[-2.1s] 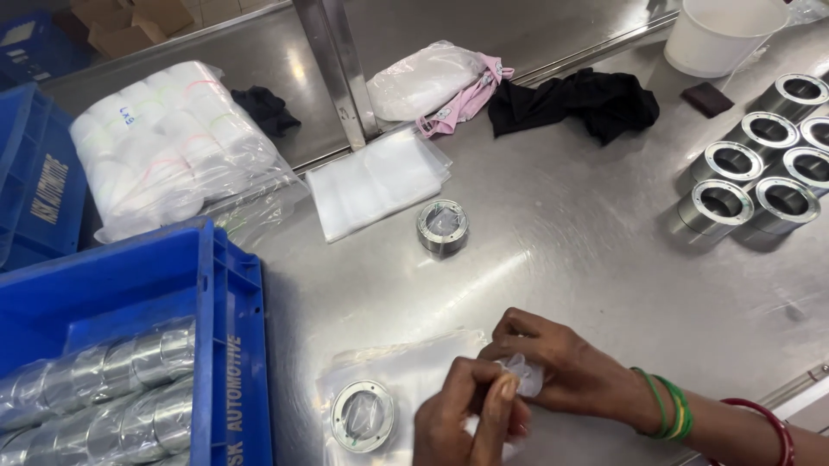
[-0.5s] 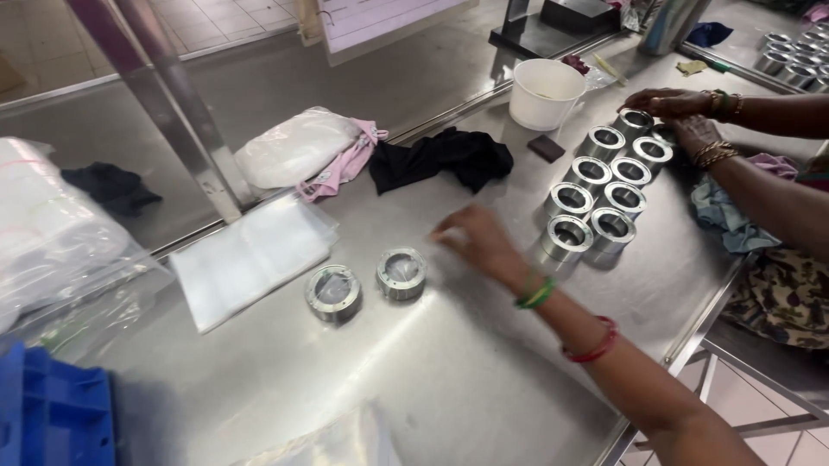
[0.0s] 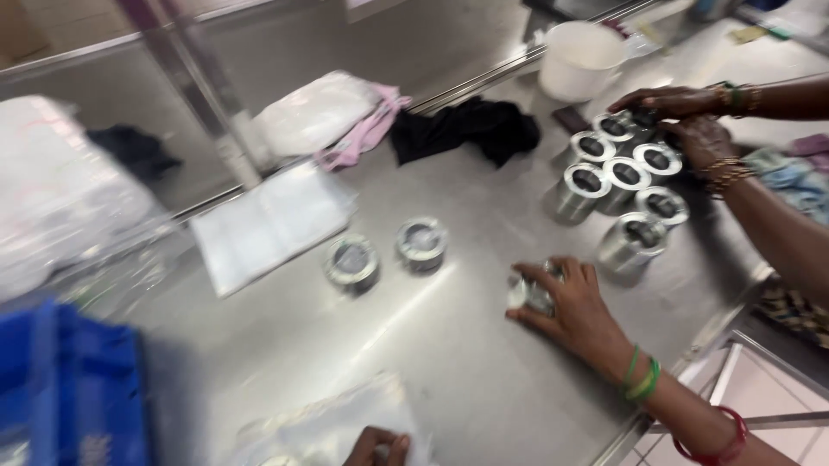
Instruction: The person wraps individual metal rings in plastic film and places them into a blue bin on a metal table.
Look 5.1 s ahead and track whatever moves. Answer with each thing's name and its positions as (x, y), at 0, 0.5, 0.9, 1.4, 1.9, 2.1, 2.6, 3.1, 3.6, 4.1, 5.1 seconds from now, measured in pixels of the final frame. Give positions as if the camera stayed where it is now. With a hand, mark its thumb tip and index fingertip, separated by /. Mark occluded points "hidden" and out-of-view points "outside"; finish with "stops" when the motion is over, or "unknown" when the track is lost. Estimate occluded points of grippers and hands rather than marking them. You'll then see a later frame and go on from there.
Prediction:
metal ring: (534, 293) (372, 453) (407, 433) (394, 390) (414, 388) (365, 358) (333, 340) stops
metal ring: (626, 179) (626, 179) (626, 179) (626, 179) (626, 179) (626, 179) (459, 391) outside (373, 459) (410, 408) (417, 311)
metal ring: (583, 186) (583, 186) (583, 186) (583, 186) (583, 186) (583, 186) (583, 186) (583, 186) (583, 186) (583, 186) (486, 276)
left hand: (399, 432)/(390, 439) (374, 435)/(372, 445) (422, 416)/(411, 401) (424, 400)/(388, 375) (449, 442)/(424, 416) (430, 448)/(418, 430) (425, 452)/(401, 454) (376, 439)/(370, 451) (421, 453)/(380, 394) (445, 405)/(405, 388) (428, 463)/outside
right hand: (511, 318)/(518, 268) (393, 408)/(406, 376) (430, 415)/(413, 389) (459, 396)/(425, 380) (408, 356)/(413, 336) (377, 321)/(377, 292) (461, 420)/(440, 337) (389, 425)/(392, 383) (439, 406)/(427, 389) (451, 423)/(427, 374) (470, 293)/(478, 234)

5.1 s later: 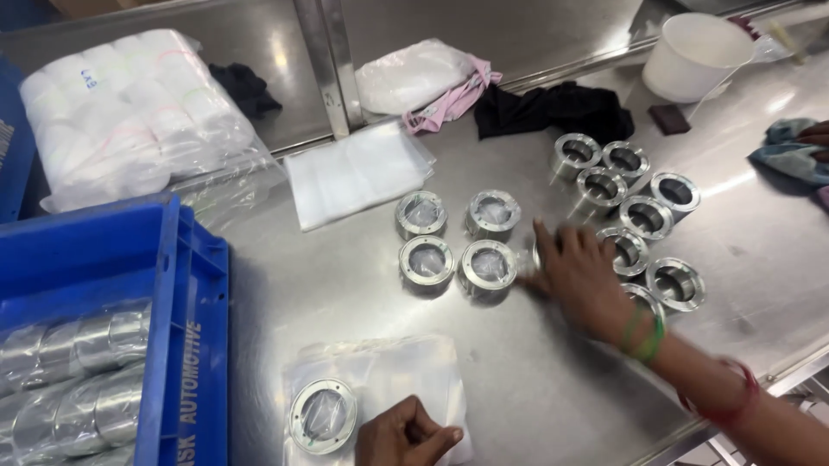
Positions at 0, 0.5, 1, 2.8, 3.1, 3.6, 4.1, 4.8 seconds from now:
metal ring: (541, 263) (440, 414) (484, 399) (436, 235) stops
metal ring: (575, 155) (575, 155) (575, 155) (549, 175) (530, 273) (440, 434) (473, 407) (504, 384)
left hand: (452, 430)/(431, 434) (411, 406)/(409, 417) (485, 407)/(474, 386) unknown
right hand: (518, 280)/(536, 226) (439, 412)/(438, 341) (466, 415)/(462, 384) (521, 195)/(536, 152) (512, 297)/(525, 244) (441, 410)/(455, 372) (469, 410)/(459, 387) (483, 416)/(495, 362)

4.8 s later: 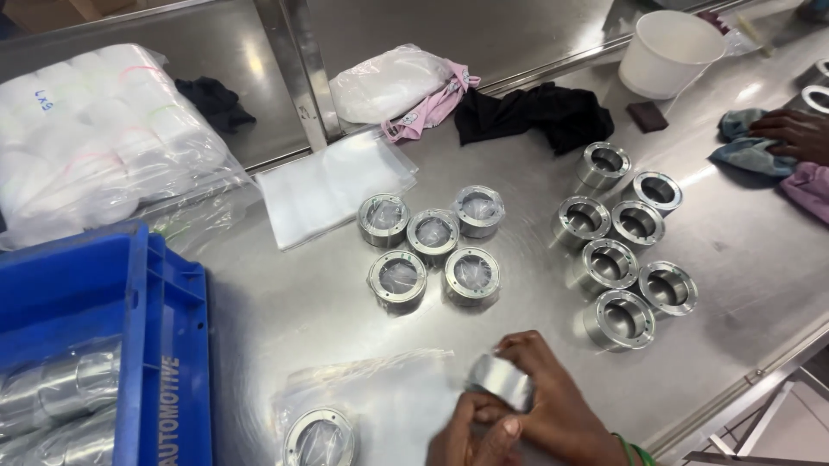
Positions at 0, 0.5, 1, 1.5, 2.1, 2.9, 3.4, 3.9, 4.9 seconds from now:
metal ring: (500, 381) (511, 241) (473, 251) stops
metal ring: (582, 221) (582, 221) (552, 243) (455, 414) (459, 421) (458, 380) (356, 220) (336, 224) (336, 224)
metal ring: (606, 267) (606, 267) (606, 267) (606, 267) (606, 267) (606, 267) (606, 267) (553, 311) (417, 438)
left hand: (518, 426)/(489, 401) (478, 428)/(460, 391) (444, 437)/(423, 442) (448, 412)/(453, 423) (458, 419)/(455, 415) (459, 397)/(449, 381) unknown
right hand: (482, 413)/(492, 359) (521, 205)/(519, 209) (526, 255)/(545, 201) (479, 425)/(469, 356) (454, 429)/(446, 398) (462, 380)/(477, 323) (383, 183)/(397, 179) (534, 326)/(545, 269) (452, 426)/(438, 375)

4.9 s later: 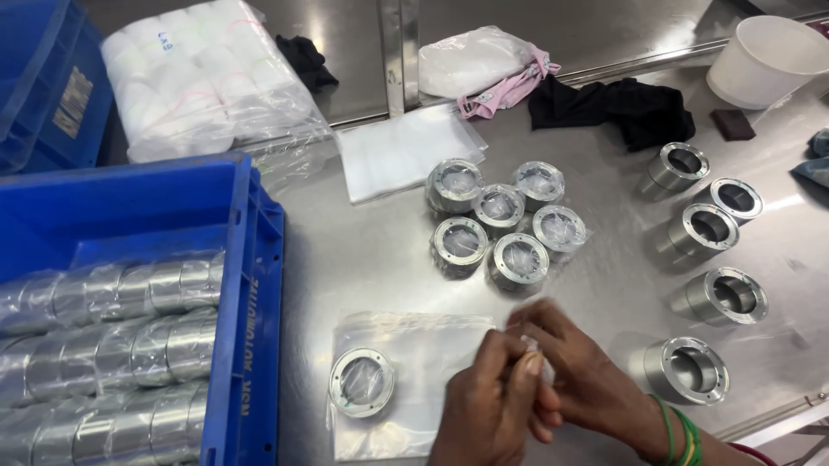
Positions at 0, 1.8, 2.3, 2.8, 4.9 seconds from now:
metal ring: (531, 362) (499, 193) stops
metal ring: (677, 167) (646, 177) (565, 332) (469, 363) (543, 162)
metal ring: (703, 230) (703, 230) (703, 230) (703, 230) (660, 255)
left hand: (534, 363)/(535, 369) (457, 379)/(454, 393) (472, 375)/(470, 385) (453, 349)/(450, 363) (455, 403)/(449, 394)
right hand: (511, 388)/(505, 339) (615, 185)/(643, 160) (535, 362)/(543, 292) (484, 375)/(470, 327) (606, 280)/(638, 226)

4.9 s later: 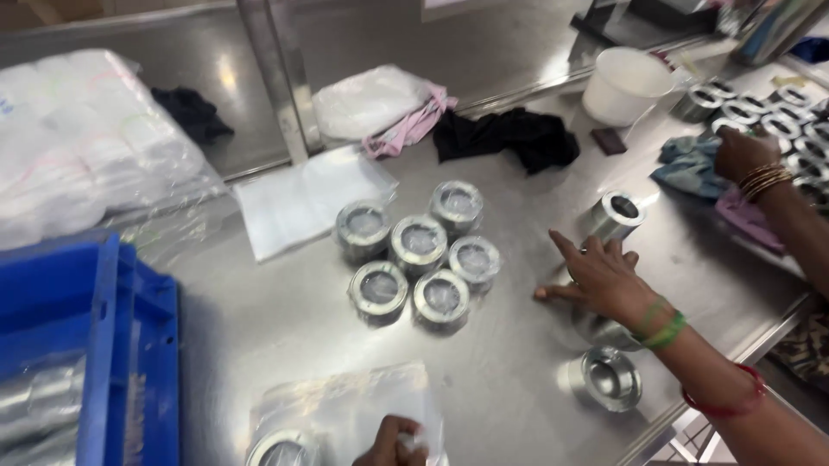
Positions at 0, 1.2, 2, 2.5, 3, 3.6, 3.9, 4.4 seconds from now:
metal ring: (582, 263) (415, 442) (511, 388) (498, 218) stops
metal ring: (618, 216) (618, 216) (618, 216) (618, 216) (557, 277) (437, 416) (436, 424) (461, 385)
left hand: (416, 443)/(410, 433) (450, 456)/(415, 381) (489, 439)/(458, 383) unknown
right hand: (541, 290)/(561, 233) (461, 414)/(448, 388) (496, 360)/(515, 309) (499, 211)/(511, 201) (530, 298)/(539, 240) (451, 382)/(458, 362) (434, 433)/(425, 388) (474, 432)/(470, 429)

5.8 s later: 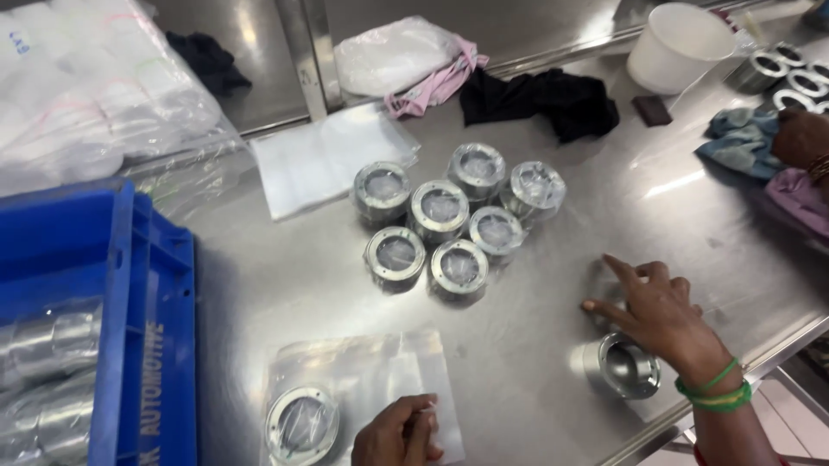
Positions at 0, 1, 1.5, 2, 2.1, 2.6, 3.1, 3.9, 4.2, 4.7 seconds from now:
metal ring: (622, 295) (352, 418) (460, 382) (498, 362) (512, 345) (506, 223) (503, 235) stops
metal ring: (623, 366) (623, 366) (623, 366) (623, 366) (623, 366) (623, 366) (572, 387) (324, 442) (438, 407) (449, 376)
left hand: (430, 411)/(431, 399) (424, 393)/(427, 409) (450, 407)/(434, 377) (469, 403)/(462, 376) (460, 409)/(429, 366) (442, 416)/(435, 413) (449, 424)/(425, 417) (410, 389)/(402, 400) (495, 427)/(464, 362) (466, 397)/(436, 362)
right hand: (588, 304)/(612, 259) (437, 452)/(433, 354) (507, 422)/(493, 409) (486, 367)/(505, 328) (509, 320)/(521, 293) (511, 233)/(535, 189) (556, 431)/(551, 342) (435, 409)/(441, 341) (479, 395)/(463, 366) (480, 407)/(475, 380)

